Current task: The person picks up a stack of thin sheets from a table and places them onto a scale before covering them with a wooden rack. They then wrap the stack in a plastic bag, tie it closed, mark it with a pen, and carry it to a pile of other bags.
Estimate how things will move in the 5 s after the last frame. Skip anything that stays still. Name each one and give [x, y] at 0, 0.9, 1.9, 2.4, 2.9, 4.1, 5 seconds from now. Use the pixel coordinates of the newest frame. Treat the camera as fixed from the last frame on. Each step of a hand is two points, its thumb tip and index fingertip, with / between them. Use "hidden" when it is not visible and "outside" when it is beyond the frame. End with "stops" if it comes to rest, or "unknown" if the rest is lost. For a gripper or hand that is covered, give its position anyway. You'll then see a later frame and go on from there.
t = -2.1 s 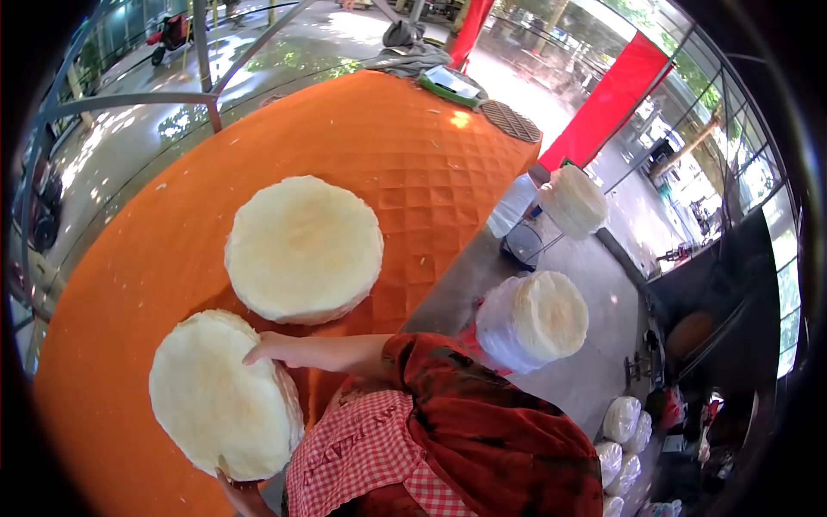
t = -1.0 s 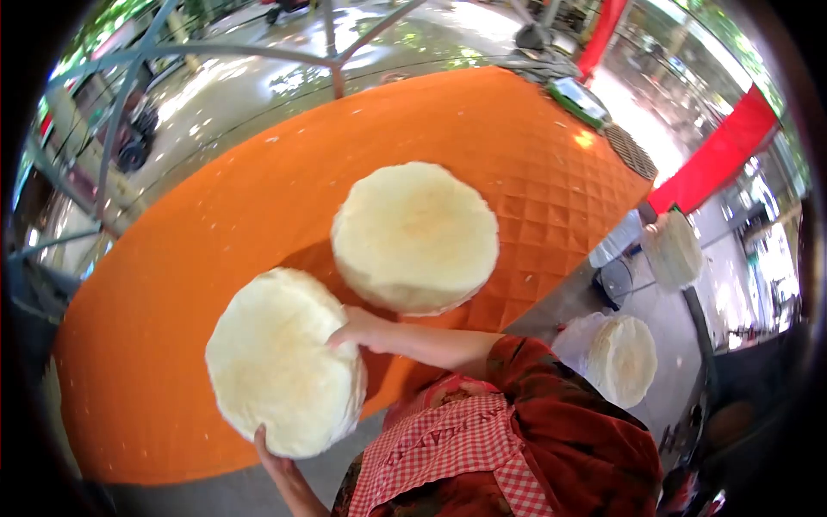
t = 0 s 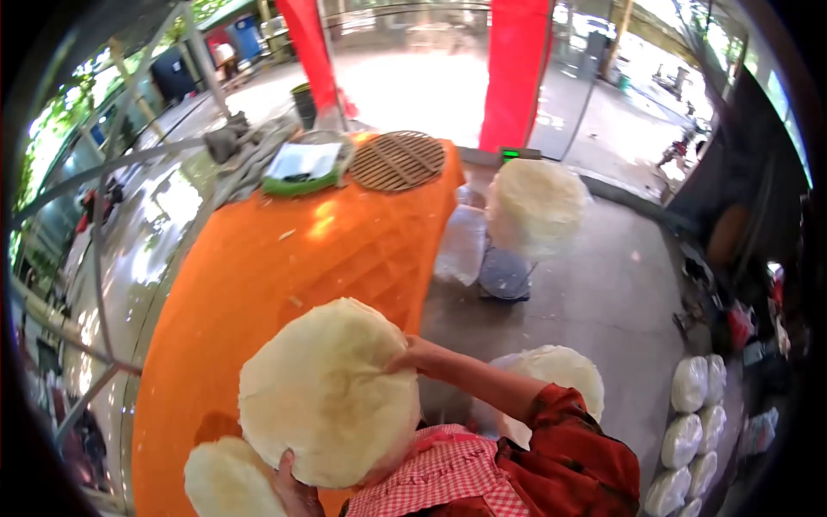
stack of thin round sheets: [329, 392] [359, 249] [363, 239] [365, 240] [364, 232] [349, 232] [349, 232]
batch of thin round sheets: hidden hidden hidden hidden hidden [453, 175] [538, 198]
left hand: [288, 455]/[281, 436] [347, 267]/[339, 271] [342, 266]/[338, 269] [342, 264]/[328, 273] [342, 256]/[333, 260] [417, 152]/[417, 152] [527, 199]/[515, 198]
right hand: [387, 367]/[374, 350] [408, 220]/[405, 212] [418, 206]/[414, 204] [417, 209]/[419, 210] [398, 192]/[393, 196] [506, 130]/[501, 134] [582, 193]/[578, 191]

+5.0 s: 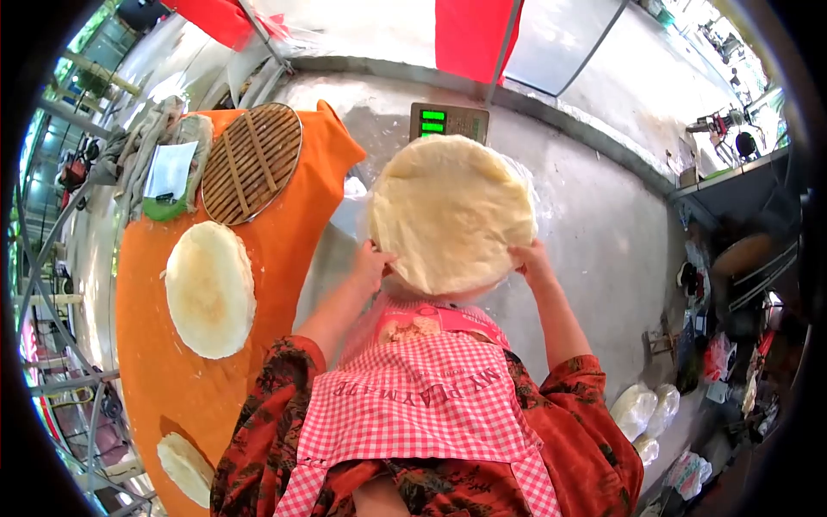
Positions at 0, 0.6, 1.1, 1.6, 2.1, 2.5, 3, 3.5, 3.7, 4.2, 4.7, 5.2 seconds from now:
stack of thin round sheets: [186, 468] [186, 468] [186, 468] [186, 468] [186, 468] [192, 475] [189, 479] [182, 464] [181, 448] [158, 416] [181, 300] [195, 294]
batch of thin round sheets: [451, 213] [417, 202] stops
left hand: [394, 254]/[383, 240] [337, 287]/[330, 283] [279, 373]/[282, 370] [251, 443]/[254, 442] [240, 493]/[241, 491] [226, 509]/[227, 507] [225, 507]/[227, 502] [219, 506]/[213, 490] [202, 488]/[201, 475] [168, 458]/[169, 446] [169, 353]/[171, 343] [181, 346]/[182, 339]
right hand: [510, 247]/[510, 234] [549, 239]/[557, 243] [397, 229]/[400, 226] [207, 344]/[209, 343] [186, 440]/[190, 437] [171, 450]/[179, 442] [169, 464]/[175, 456] [165, 449]/[165, 439] [168, 432]/[170, 422] [141, 411]/[137, 392] [197, 278]/[195, 260] [203, 272]/[199, 254]

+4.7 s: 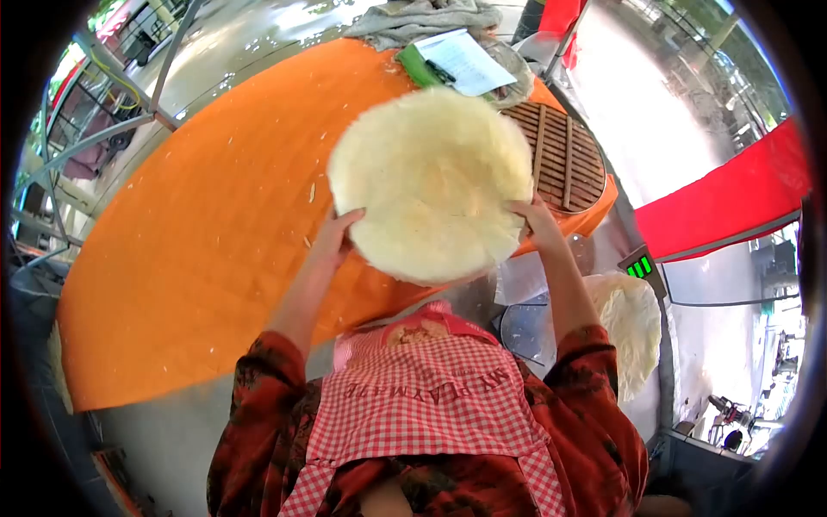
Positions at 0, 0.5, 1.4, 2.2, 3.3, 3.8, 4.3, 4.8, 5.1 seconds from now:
left hand: [361, 210]/[355, 196] [373, 216]/[362, 205] [372, 213]/[357, 205] [355, 266]/[361, 264] [391, 260]/[396, 250] [380, 268]/[386, 254] [394, 279]/[401, 267] [403, 278]/[399, 256] [409, 272]/[401, 246]
right hand: [510, 208]/[508, 187] [506, 205]/[505, 183] [498, 205]/[495, 194] [454, 268]/[436, 229] [461, 272]/[452, 236] [465, 255]/[448, 229] [465, 244]/[448, 222] [454, 263]/[444, 225] [435, 259]/[434, 223]

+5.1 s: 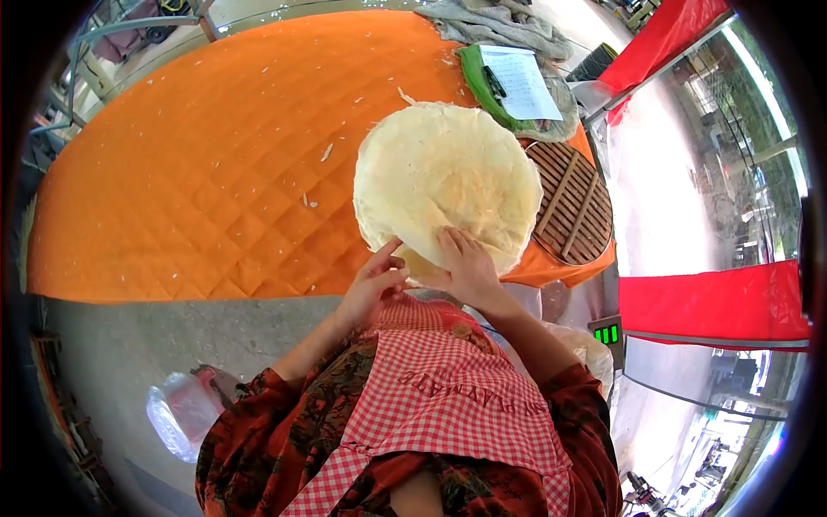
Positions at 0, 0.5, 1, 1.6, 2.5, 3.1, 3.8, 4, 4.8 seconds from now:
stack of thin round sheets: [447, 191] [447, 193] [458, 211] [458, 211] [458, 211] [458, 211] [458, 211] [458, 211] [444, 196]
batch of thin round sheets: hidden hidden [461, 183] [540, 215] [578, 405] [578, 397] [573, 387] stops
left hand: [404, 272]/[403, 242] [369, 186]/[405, 189] [399, 208]/[404, 197] [435, 175]/[447, 163] [559, 378]/[559, 373] [581, 362]/[571, 349] [433, 319]/[447, 321] [398, 294]/[412, 301] [400, 238]/[411, 252]
right hand: [432, 267]/[444, 232] [456, 248]/[452, 231] [550, 251]/[514, 233] [599, 283]/[611, 253] [558, 451]/[561, 446] [574, 444]/[572, 436] [570, 373]/[564, 368] [535, 320]/[530, 310] [522, 242]/[515, 247]

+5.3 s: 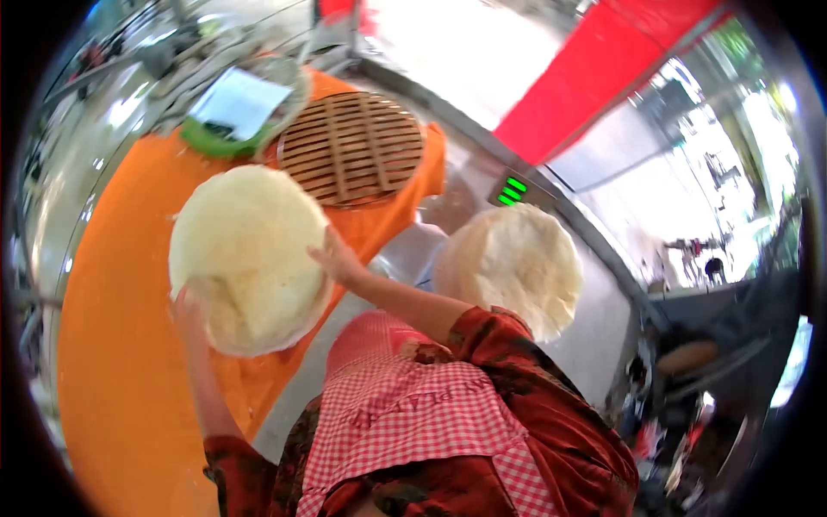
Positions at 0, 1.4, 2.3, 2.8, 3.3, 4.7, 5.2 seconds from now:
single thin round sheet: hidden [529, 274] [591, 196] [431, 209] [224, 259] [224, 264] [221, 217]
left hand: [194, 306]/[182, 290] [383, 329]/[382, 317] [373, 323]/[376, 308] [330, 261]/[372, 242] [145, 343]/[164, 307] [218, 324]/[196, 303] [169, 302]/[165, 284]
right hand: [307, 248]/[325, 226] [493, 316]/[507, 289] [624, 141]/[623, 142] [461, 109]/[438, 97] [291, 281]/[280, 279] [290, 262]/[299, 266] [354, 218]/[344, 237]

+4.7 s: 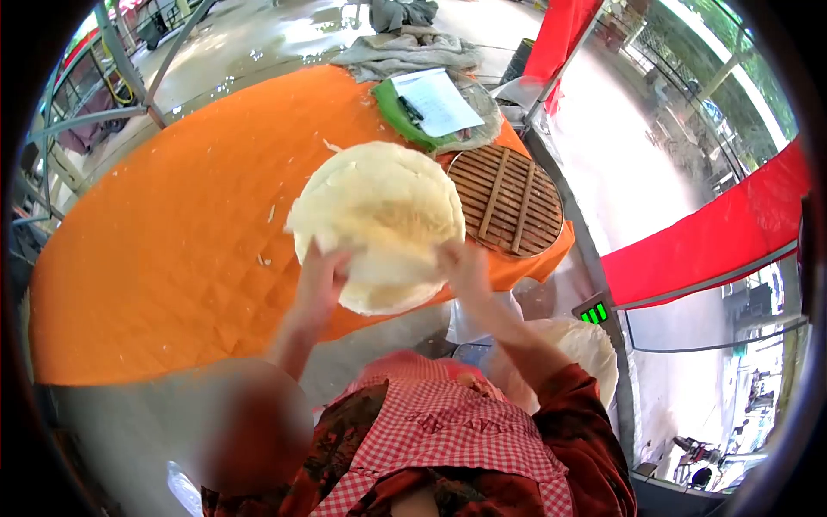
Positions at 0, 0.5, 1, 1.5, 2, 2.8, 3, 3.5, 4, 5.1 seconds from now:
single thin round sheet: [375, 213] [396, 178] [378, 216] [382, 214] [383, 224] [390, 227] stops
round slatted wooden rack: [505, 200] [505, 200] [505, 200] [505, 200] [505, 200] [513, 204] [545, 225] [601, 393] [613, 393] [590, 371]
clear plastic bag: hidden hidden hidden hidden hidden [589, 427] [589, 427] [589, 427] [589, 427] [529, 320]
left hand: [348, 251]/[336, 221] [318, 202]/[319, 187] [323, 239]/[325, 217] [309, 243]/[304, 217] [351, 265]/[348, 235] [438, 329]/[444, 323] [466, 334]/[470, 329] [555, 361]/[552, 356] [529, 350]/[523, 343] [585, 315]/[583, 314]
right hand: [437, 251]/[440, 259] [503, 254]/[483, 263] [447, 229]/[457, 237] [451, 234]/[452, 242] [441, 269]/[440, 274] [527, 251]/[528, 253] [572, 262]/[574, 260] [581, 463]/[588, 458] [609, 409]/[628, 402] [573, 370]/[590, 356]

